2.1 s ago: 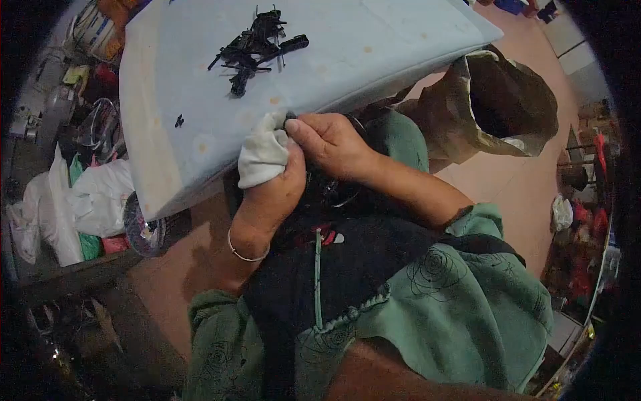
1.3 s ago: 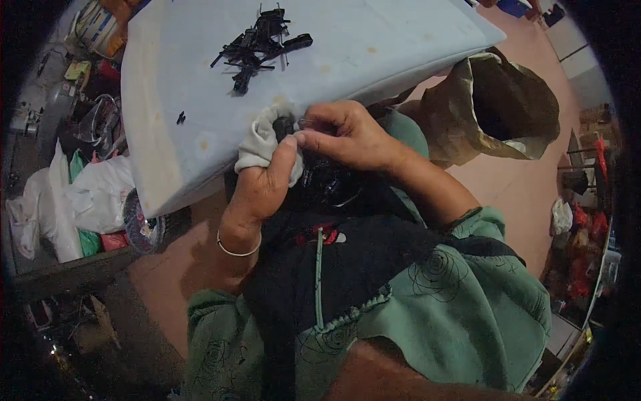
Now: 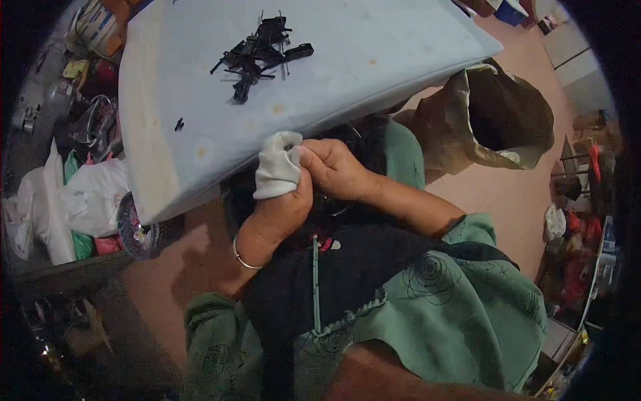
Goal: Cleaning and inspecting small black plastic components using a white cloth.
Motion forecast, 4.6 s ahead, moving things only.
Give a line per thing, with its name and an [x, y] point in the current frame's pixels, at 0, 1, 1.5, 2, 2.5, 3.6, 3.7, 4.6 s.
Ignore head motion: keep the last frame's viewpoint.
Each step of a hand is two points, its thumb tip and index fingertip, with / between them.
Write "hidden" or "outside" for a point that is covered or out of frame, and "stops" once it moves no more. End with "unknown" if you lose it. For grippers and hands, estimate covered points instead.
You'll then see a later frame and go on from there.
white cloth: [276, 165] [278, 140] [273, 144] [280, 151] [260, 136] [277, 153] [273, 158] [236, 148]
small black plastic part: [298, 52] [326, 126] [316, 122] [318, 119] [286, 116] [311, 131] hidden hidden
small black plastic part: [242, 89] [242, 89] [242, 89] [242, 89] [242, 89] [242, 89] [242, 89] [283, 105]
left hand: [298, 161]/[297, 143] [315, 142]/[314, 118] [312, 145]/[313, 131] [311, 138]/[308, 121] [287, 122]/[282, 107] [304, 147]/[298, 123] [305, 152]/[300, 128] [263, 126]/[250, 109]
right hand: [294, 150]/[298, 167] [332, 138]/[327, 114] [312, 121]/[323, 110] [306, 125]/[315, 137] [322, 138]/[319, 130] [305, 132]/[312, 142] [311, 117]/[322, 119] [303, 97]/[313, 102]

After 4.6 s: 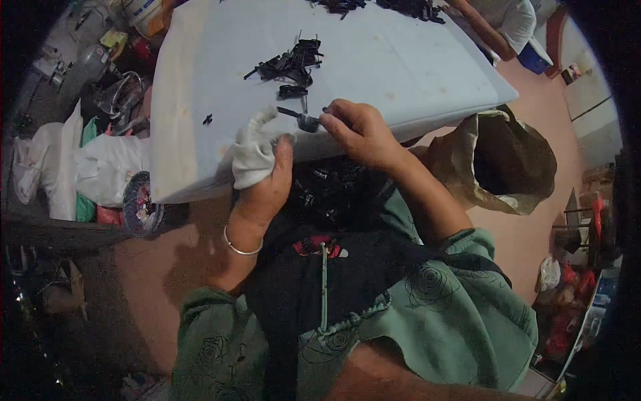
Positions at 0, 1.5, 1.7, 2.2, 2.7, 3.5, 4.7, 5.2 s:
white cloth: [256, 150] [276, 162] [280, 166] [284, 168] [275, 168] [270, 161] [276, 163] [277, 173]
small black plastic part: [306, 121] [318, 147] [319, 149] [323, 151] [310, 154] [298, 147] [301, 154] hidden
left hand: [284, 136]/[276, 119] [309, 153]/[311, 141] [311, 158]/[313, 145] [319, 168]/[314, 144] [314, 170]/[310, 148] [298, 155]/[298, 146] [302, 163]/[305, 145] [309, 174]/[307, 157]
right hand: [324, 118]/[333, 123] [311, 187]/[321, 172] [320, 165]/[329, 158] [323, 158]/[333, 153] [319, 160]/[331, 163] [308, 153]/[307, 158] [313, 162]/[321, 165] [318, 120]/[321, 119]

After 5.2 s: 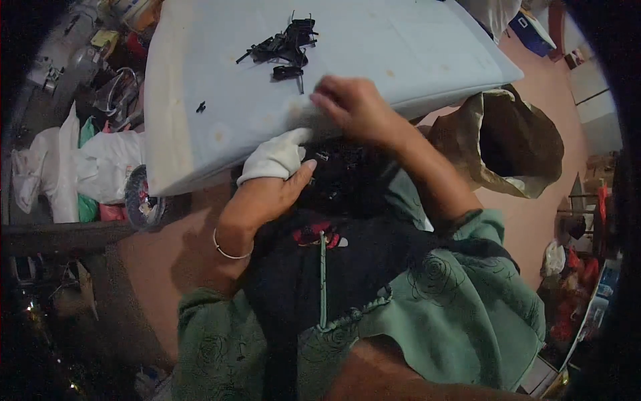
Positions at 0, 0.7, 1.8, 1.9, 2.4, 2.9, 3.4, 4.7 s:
white cloth: [274, 158] [269, 113] [273, 117] [276, 118] [274, 130] [277, 128] [277, 128] [262, 140]
small black plastic part: [287, 72] [304, 91] [309, 101] [311, 103] [305, 114] [305, 110] [302, 116] hidden
small black plastic part: hidden [299, 59] [299, 59] [299, 59] [299, 59] [299, 59] [299, 59] [324, 71]
left hand: [307, 158]/[305, 141] [286, 98]/[287, 92] [307, 110]/[301, 94] [308, 112]/[302, 97] [305, 125]/[306, 112] [300, 120]/[301, 111] [302, 126]/[309, 107] [292, 133]/[292, 117]
right hand: [314, 101]/[319, 100] [317, 109]/[318, 100] [326, 132]/[328, 122] [324, 133]/[328, 122] [312, 119]/[319, 129] [308, 112]/[310, 124] [316, 123]/[320, 126] [325, 81]/[338, 70]

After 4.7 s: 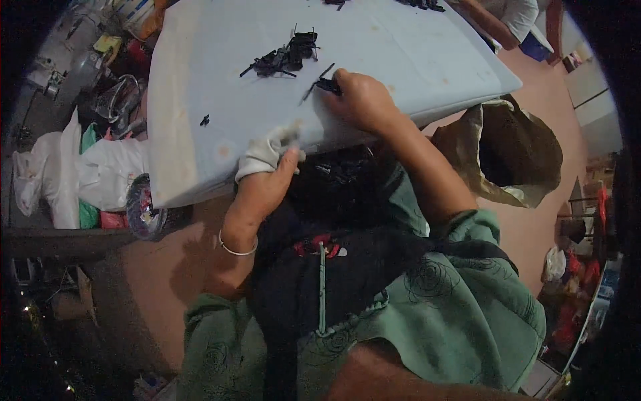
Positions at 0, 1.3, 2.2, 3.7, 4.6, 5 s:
white cloth: [265, 153] [280, 150] [277, 140] [247, 69] [277, 145] [305, 216]
small black plastic part: [327, 85] [319, 127] [305, 130] hidden hidden hidden
left hand: [295, 147]/[295, 131] [308, 141]/[309, 123] [300, 140]/[304, 116] [278, 63]/[270, 49] [301, 153]/[306, 131] [326, 236]/[340, 221]
right hand: [327, 95]/[340, 84] [310, 133]/[312, 147] [329, 156]/[328, 155] [303, 59]/[306, 49] [351, 147]/[349, 139] [345, 210]/[350, 199]

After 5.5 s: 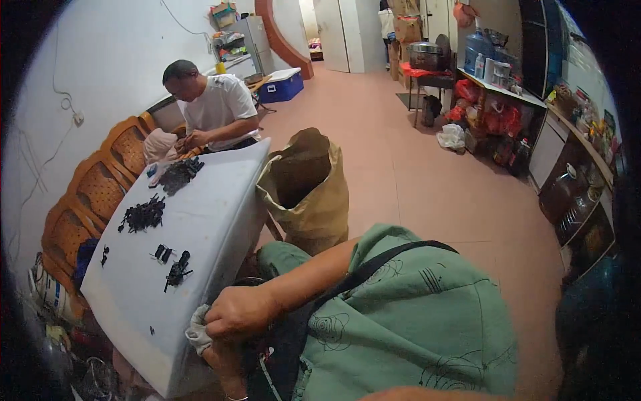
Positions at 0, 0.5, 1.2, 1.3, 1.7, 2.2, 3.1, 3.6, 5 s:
white cloth: [198, 329] [196, 329] [206, 327] [206, 323] [201, 333] [206, 338] [200, 340] [209, 340] [199, 331]
left hand: [230, 329]/[217, 317] [214, 322]/[213, 314] [229, 324]/[211, 307] [218, 312]/[211, 301] [216, 319]/[203, 311] [219, 320]/[206, 313] [206, 330]/[199, 321] [219, 329]/[213, 315] [195, 323]/[194, 315]
right hand: [234, 341]/[221, 330] [236, 343]/[222, 335] [233, 318]/[227, 312] [232, 304]/[227, 297] [222, 303]/[223, 300] [215, 314]/[229, 317] [230, 321]/[229, 320] [222, 321]/[227, 319] [214, 304]/[210, 299]

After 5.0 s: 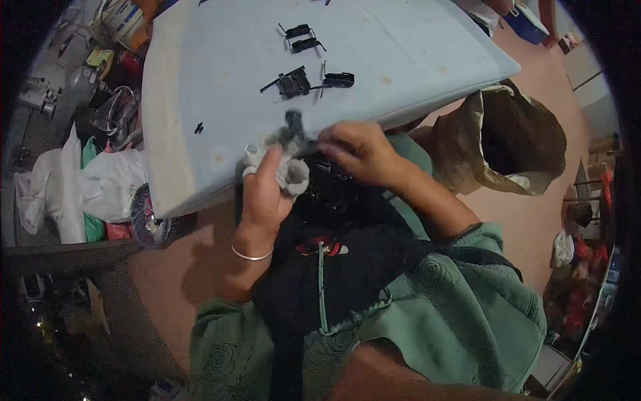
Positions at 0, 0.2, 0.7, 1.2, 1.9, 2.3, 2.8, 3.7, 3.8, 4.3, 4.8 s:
white cloth: [274, 160] [269, 147] [280, 160] [267, 152] [286, 162] [291, 167] [273, 159] [288, 166] [286, 165] [283, 165] [281, 161]
small black plastic part: [293, 126] [296, 128] [311, 139] [289, 132] [309, 148] hidden hidden hidden hidden hidden hidden
small black plastic part: [339, 80] [339, 80] [339, 80] [339, 80] [339, 80] [339, 80] [329, 151] [338, 136] [325, 149] [313, 150] [307, 151]
left hand: [279, 147]/[287, 137] [291, 133]/[295, 125] [315, 153]/[314, 136] [298, 144]/[293, 126] [310, 159]/[313, 138] [320, 164]/[319, 145] [306, 157]/[305, 134] [325, 162]/[327, 147] [321, 160]/[323, 147] [311, 157]/[303, 137] [305, 155]/[307, 136]
right hand: [326, 150]/[327, 139] [319, 162]/[326, 146] [318, 148]/[331, 155] [318, 153]/[319, 152] [317, 156]/[329, 162] [331, 124]/[341, 127] [344, 145]/[343, 125] [323, 140]/[339, 140] [325, 143]/[341, 147] [317, 149]/[322, 161] [321, 154]/[328, 154]

